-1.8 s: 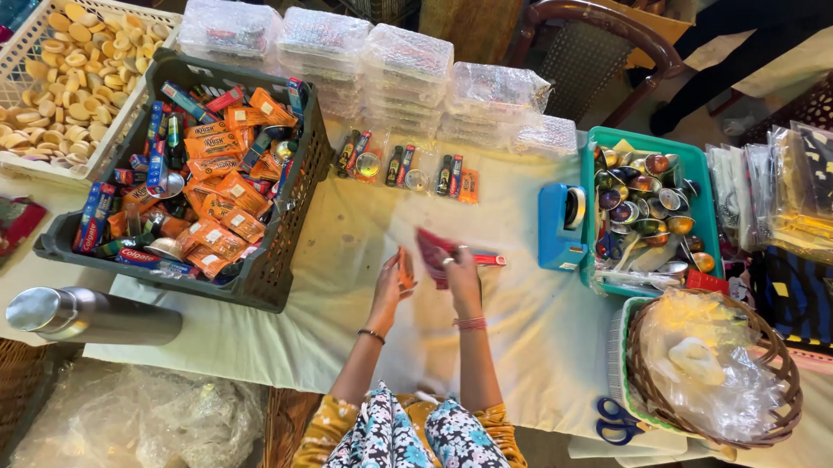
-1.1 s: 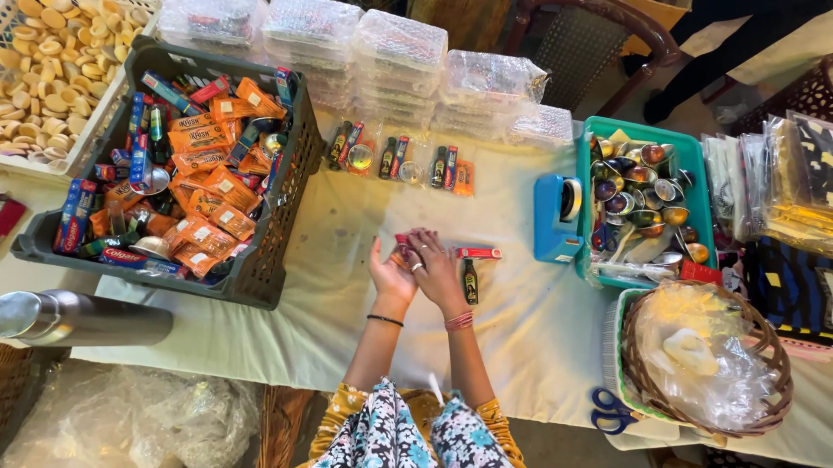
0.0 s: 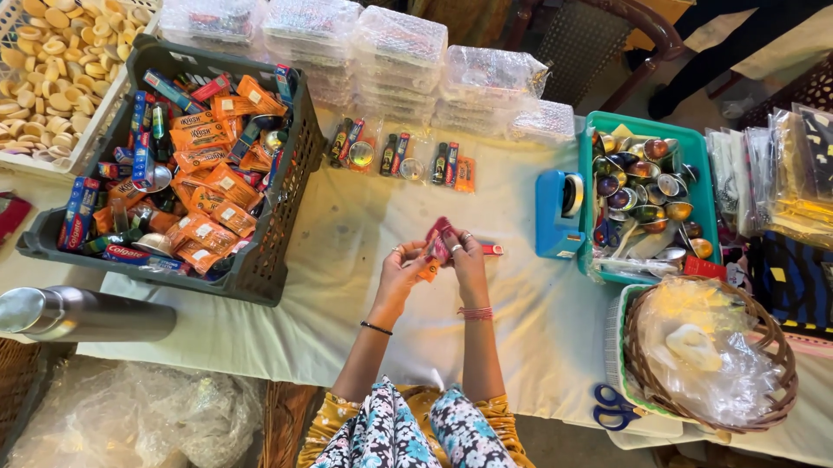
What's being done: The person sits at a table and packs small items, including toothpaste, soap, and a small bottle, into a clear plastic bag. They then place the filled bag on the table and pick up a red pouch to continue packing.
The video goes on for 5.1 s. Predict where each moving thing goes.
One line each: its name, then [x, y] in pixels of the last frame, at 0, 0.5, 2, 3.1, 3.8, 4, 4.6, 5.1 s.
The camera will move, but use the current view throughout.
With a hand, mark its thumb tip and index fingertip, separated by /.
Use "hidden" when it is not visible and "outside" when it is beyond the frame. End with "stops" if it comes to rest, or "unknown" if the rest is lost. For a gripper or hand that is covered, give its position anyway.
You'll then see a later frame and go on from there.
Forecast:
orange sachet: [428, 269] [426, 269] [414, 269] [420, 276] [430, 278] [410, 259] [415, 246] [436, 259]
left hand: [427, 257]/[425, 246] [429, 264]/[425, 248] [421, 258]/[415, 242] [431, 271]/[416, 236] [440, 281]/[428, 247] [418, 256]/[410, 248] [415, 251]/[404, 245] [437, 266]/[435, 253]
right hand: [453, 232]/[447, 232] [450, 238]/[451, 229] [441, 243]/[439, 226] [438, 254]/[437, 233] [448, 235]/[443, 231] [475, 230]/[464, 224] [438, 238]/[432, 239] [478, 226]/[461, 243]

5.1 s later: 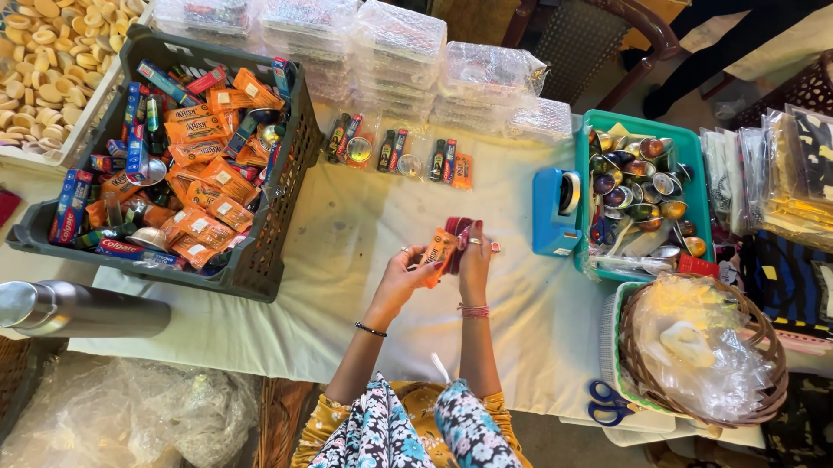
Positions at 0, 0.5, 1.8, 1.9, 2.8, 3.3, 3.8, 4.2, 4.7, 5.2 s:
red patterned pouch: [457, 241] [443, 240] [463, 238] [466, 239] [437, 244] [445, 241] [398, 257] [393, 262] [398, 239] [418, 235]
orange sachet: [436, 256] [426, 258] [433, 265] [424, 258] [404, 243] [414, 251] [404, 240] [396, 231] [402, 222] [425, 218]
left hand: [437, 263]/[435, 250] [430, 263]/[425, 255] [431, 267]/[430, 265] [425, 258]/[425, 259] [415, 247]/[404, 238] [422, 253]/[415, 240] [390, 233]/[409, 221] [370, 230]/[396, 221] [396, 240]/[404, 226] [435, 245]/[417, 218]
right hand: [478, 224]/[462, 241] [439, 238]/[440, 234] [471, 229]/[467, 227] [480, 229]/[468, 224] [442, 240]/[439, 231] [449, 236]/[444, 234] [402, 250]/[395, 230] [403, 258]/[395, 237] [410, 251]/[405, 222] [435, 246]/[426, 235]

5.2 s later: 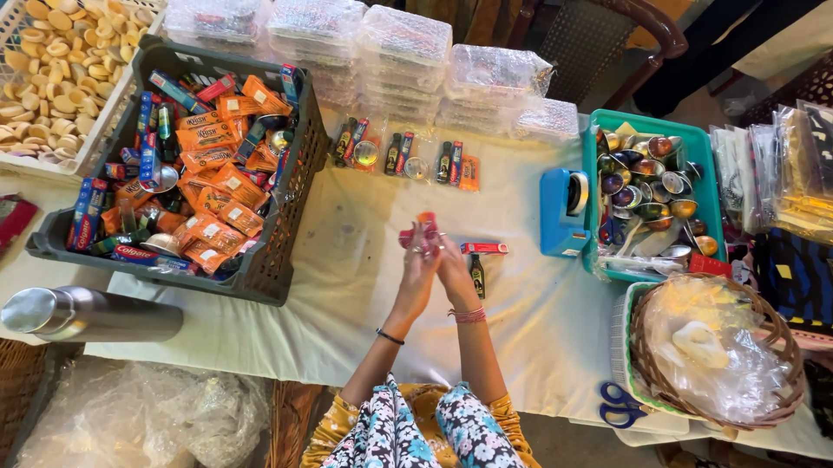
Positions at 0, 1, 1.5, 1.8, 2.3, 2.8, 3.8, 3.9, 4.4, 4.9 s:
red patterned pouch: [419, 238] [441, 247] [449, 237] [454, 237] [447, 242] [469, 240] [411, 225] [410, 242] [444, 236] [442, 244]
orange sachet: [426, 221] [438, 228] [445, 261] [449, 252] [437, 255] [424, 248] [418, 265] [419, 265] [427, 264] [416, 257]
left hand: [437, 248]/[418, 221] [439, 256]/[433, 224] [441, 256]/[440, 230] [440, 256]/[424, 244] [435, 261]/[431, 253] [422, 254]/[421, 248] [421, 257]/[420, 252] [419, 262]/[418, 253] [433, 270]/[430, 255] [424, 260]/[420, 250]
right hand: [436, 249]/[427, 237] [444, 231]/[433, 233] [446, 238]/[438, 233] [462, 226]/[446, 237] [442, 239]/[444, 221] [482, 231]/[479, 225] [439, 243]/[424, 235] [426, 243]/[415, 245] [446, 233]/[442, 225] [444, 238]/[437, 221]

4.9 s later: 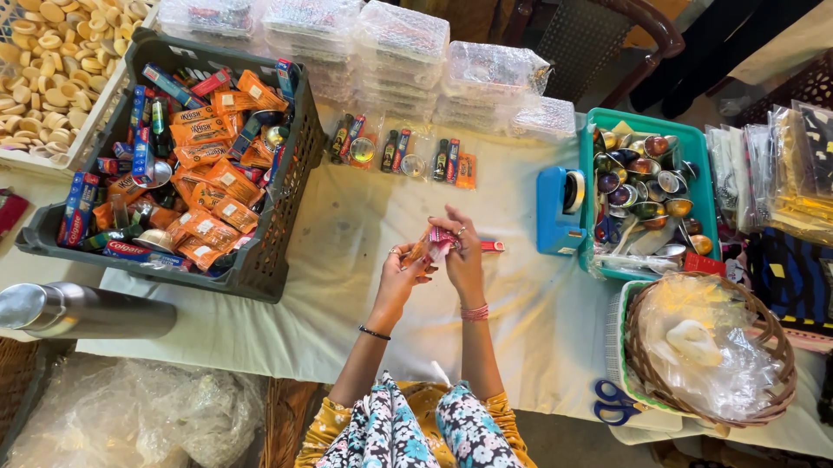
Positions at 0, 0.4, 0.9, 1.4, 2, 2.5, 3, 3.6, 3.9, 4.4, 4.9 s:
red patterned pouch: [441, 242] [417, 243] [420, 241] [431, 253] [431, 270] [435, 240] [407, 234] [447, 237] [458, 241] [517, 250] [518, 250]
orange sachet: [415, 255] [415, 251] [414, 247] [418, 249] [401, 244] [392, 240] [411, 266] [437, 258] [445, 263] [421, 271] [436, 260]
left hand: [423, 257]/[419, 247] [420, 259]/[413, 250] [424, 255]/[422, 251] [420, 252]/[418, 244] [400, 239]/[397, 230] [389, 240]/[385, 231] [402, 240]/[416, 230] [442, 264]/[433, 251] [451, 278]/[445, 250] [427, 281]/[410, 267] [443, 290]/[435, 261]
right hand: [444, 236]/[437, 219] [430, 253]/[413, 224] [432, 236]/[431, 232] [435, 235]/[435, 253] [417, 253]/[421, 250] [444, 227]/[439, 232] [415, 238]/[407, 213] [457, 223]/[452, 231] [477, 226]/[468, 235] [548, 242]/[536, 231] [531, 243]/[532, 230]

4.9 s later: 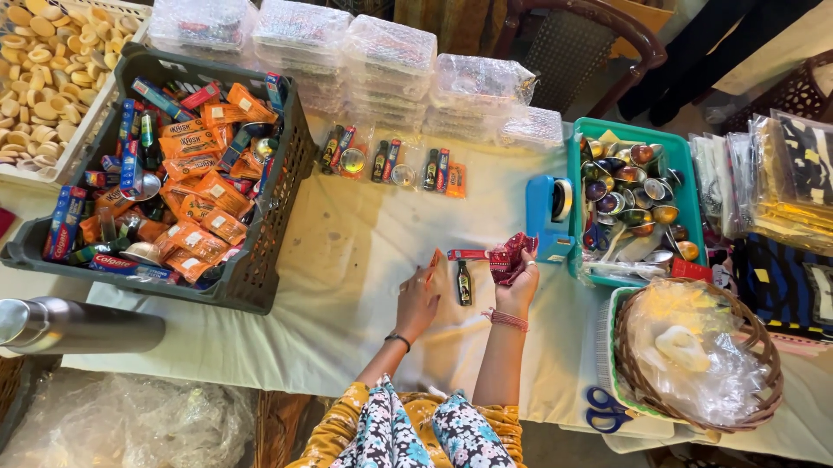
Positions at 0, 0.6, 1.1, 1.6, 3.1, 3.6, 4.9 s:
red patterned pouch: [512, 257] [497, 280] [500, 279] [532, 284] [554, 288] stops
small clear plastic bag: hidden hidden hidden hidden hidden [676, 287] [415, 273]
left hand: [438, 298]/[430, 269] [413, 321]/[407, 291] [410, 322]/[403, 293] [414, 318]/[411, 290] [416, 316]/[414, 288] [415, 318]/[414, 290] [406, 290]/[405, 282]
right hand: [525, 251]/[525, 238] [500, 263]/[505, 261] [502, 291]/[505, 271] [538, 293]/[537, 283] [676, 288]/[680, 291] [637, 294]/[643, 289] [465, 274]/[469, 269]

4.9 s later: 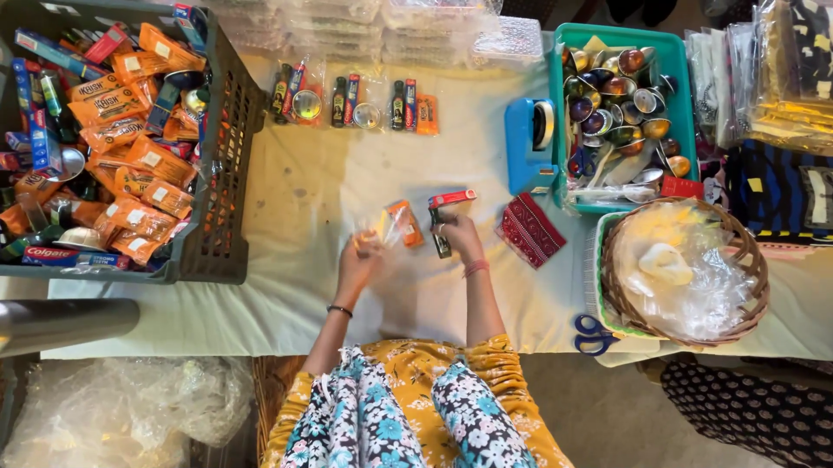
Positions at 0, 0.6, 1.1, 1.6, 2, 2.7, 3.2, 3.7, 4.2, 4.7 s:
small dark bottle: [440, 235] [461, 165] [420, 183] [412, 198] [398, 208] [383, 261] [378, 236] [371, 231] [366, 225] [361, 221]
red and blue Colgate toothpaste box: [452, 198] [452, 198] [452, 198] [452, 198] [452, 198] [452, 198] [452, 198] [499, 202] [513, 177] [428, 175]
small clear plastic bag: [385, 229] [391, 228] [391, 232] [393, 247] [406, 254] [407, 270] [400, 242] [398, 239] [394, 230] [386, 230]
left hand: [378, 247]/[377, 239] [381, 204]/[379, 203] [384, 212]/[377, 214] [397, 224]/[405, 214] [404, 223]/[415, 221] [403, 218]/[396, 203] [394, 248]/[390, 242] [384, 246]/[385, 235] [383, 231]/[381, 228] [385, 230]/[373, 228]
right hand: [438, 225]/[442, 219] [456, 172]/[497, 144] [418, 189]/[428, 150] [421, 190]/[430, 164] [411, 190]/[420, 186] [395, 209]/[399, 213] [443, 181]/[454, 175] [486, 217]/[503, 190] [513, 179]/[524, 165] [437, 188]/[445, 170]

